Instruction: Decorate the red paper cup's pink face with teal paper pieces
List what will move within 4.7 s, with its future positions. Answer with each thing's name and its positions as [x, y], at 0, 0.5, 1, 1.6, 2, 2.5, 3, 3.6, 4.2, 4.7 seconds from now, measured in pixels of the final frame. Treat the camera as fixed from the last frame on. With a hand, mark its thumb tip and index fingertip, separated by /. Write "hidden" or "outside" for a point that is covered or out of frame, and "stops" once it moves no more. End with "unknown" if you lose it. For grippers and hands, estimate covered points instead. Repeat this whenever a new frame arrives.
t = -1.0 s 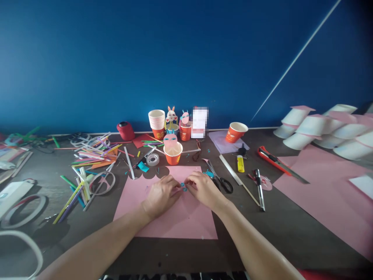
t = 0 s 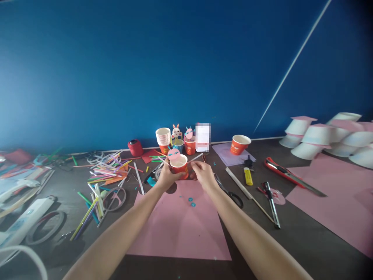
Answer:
red paper cup with pink face and straw arms: [178, 166] [180, 171] [182, 175] [181, 178] [179, 177] [178, 177] [177, 177] [178, 179] [178, 180] [175, 178]
left hand: [185, 172]/[174, 155] [184, 182]/[181, 164] [184, 187]/[184, 167] [186, 190]/[184, 170] [184, 190]/[182, 171] [183, 189]/[179, 169] [183, 189]/[178, 168] [183, 190]/[181, 172] [184, 192]/[181, 174] [181, 186]/[178, 168]
right hand: [191, 163]/[188, 163] [191, 166]/[188, 163] [193, 166]/[186, 165] [191, 169]/[188, 173] [189, 171]/[190, 178] [190, 171]/[185, 172] [189, 173]/[184, 173] [188, 171]/[186, 167] [188, 171]/[187, 169] [190, 170]/[190, 169]

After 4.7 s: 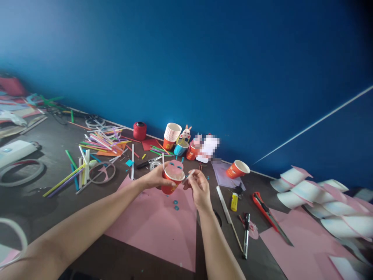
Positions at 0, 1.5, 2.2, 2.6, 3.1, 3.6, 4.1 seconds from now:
left hand: [176, 186]/[178, 168] [170, 178]/[175, 166] [170, 181]/[175, 169] [169, 186]/[178, 171] [168, 170]/[177, 162] [169, 168]/[171, 167] [172, 168]/[176, 163]
right hand: [191, 175]/[189, 174] [180, 181]/[180, 181] [179, 182]/[181, 172] [178, 185]/[179, 183] [182, 185]/[185, 184] [183, 184]/[184, 181] [186, 180]/[184, 174]

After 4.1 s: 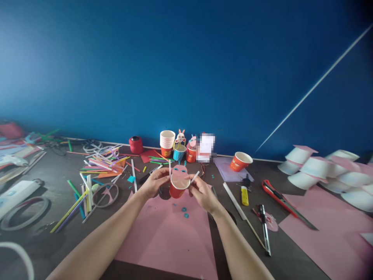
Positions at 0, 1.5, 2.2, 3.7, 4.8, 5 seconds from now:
left hand: [171, 176]/[176, 171] [172, 177]/[175, 167] [181, 188]/[173, 162] [171, 177]/[178, 175] [184, 194]/[178, 169] [183, 194]/[178, 169]
right hand: [189, 185]/[186, 179] [192, 182]/[191, 167] [190, 181]/[190, 169] [192, 179]/[187, 172] [193, 178]/[190, 172] [196, 178]/[192, 171]

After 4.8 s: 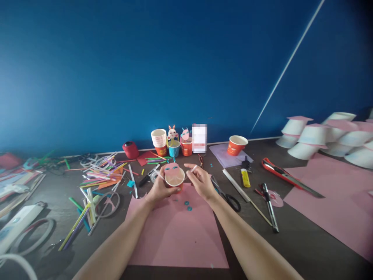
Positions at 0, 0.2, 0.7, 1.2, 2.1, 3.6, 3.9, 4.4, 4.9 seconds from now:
left hand: [181, 189]/[172, 165] [181, 189]/[172, 165] [181, 187]/[174, 167] [180, 187]/[175, 169] [178, 187]/[172, 167] [178, 192]/[162, 163] [178, 190]/[161, 162] [179, 191]/[163, 161] [179, 189]/[164, 160]
right hand: [188, 172]/[185, 166] [190, 171]/[186, 164] [187, 172]/[187, 170] [186, 172]/[183, 171] [186, 174]/[184, 171] [177, 186]/[179, 183] [176, 181]/[181, 170] [174, 182]/[177, 174] [174, 183]/[174, 177]

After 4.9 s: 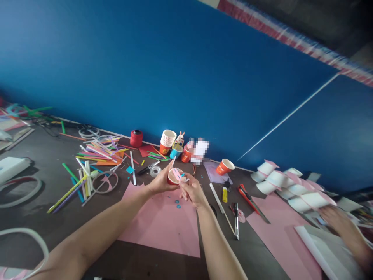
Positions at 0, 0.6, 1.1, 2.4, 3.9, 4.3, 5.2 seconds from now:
black scissors: [209, 205] [209, 205] [209, 205] [209, 205] [201, 194] [194, 188] [193, 188]
right hand: [180, 181]/[179, 176] [179, 183]/[176, 174] [181, 185]/[180, 174] [204, 200]/[204, 200] [202, 202]/[205, 198] [196, 195]/[198, 191] [194, 195]/[197, 192]

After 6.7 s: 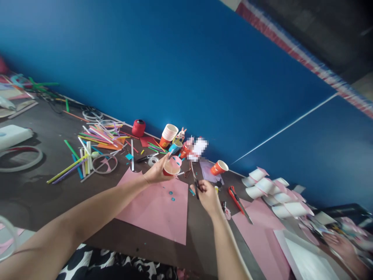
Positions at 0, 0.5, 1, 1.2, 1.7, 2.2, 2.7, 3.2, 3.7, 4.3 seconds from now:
red paper cup with pink face and straw arms: [171, 166] [172, 168] [171, 169] [171, 169] [171, 168] [171, 164] [171, 162] [172, 161] [175, 158] [181, 159]
black scissors: [196, 181] [183, 167] [180, 164] [180, 164] [190, 162] [199, 181] [205, 187] stops
left hand: [173, 176]/[170, 152] [174, 179]/[171, 155] [174, 179]/[171, 155] [174, 179]/[171, 155] [173, 177]/[170, 154] [174, 172]/[169, 150] [175, 170]/[167, 149] [176, 167]/[168, 148] [180, 163]/[172, 146] [185, 168]/[175, 146]
right hand: [192, 186]/[196, 189] [184, 173]/[191, 174] [181, 169]/[188, 171] [182, 169]/[189, 171] [189, 163]/[192, 166] [197, 188]/[201, 187] [196, 189]/[194, 189] [194, 188]/[192, 188] [184, 193]/[181, 192] [185, 193]/[181, 188]

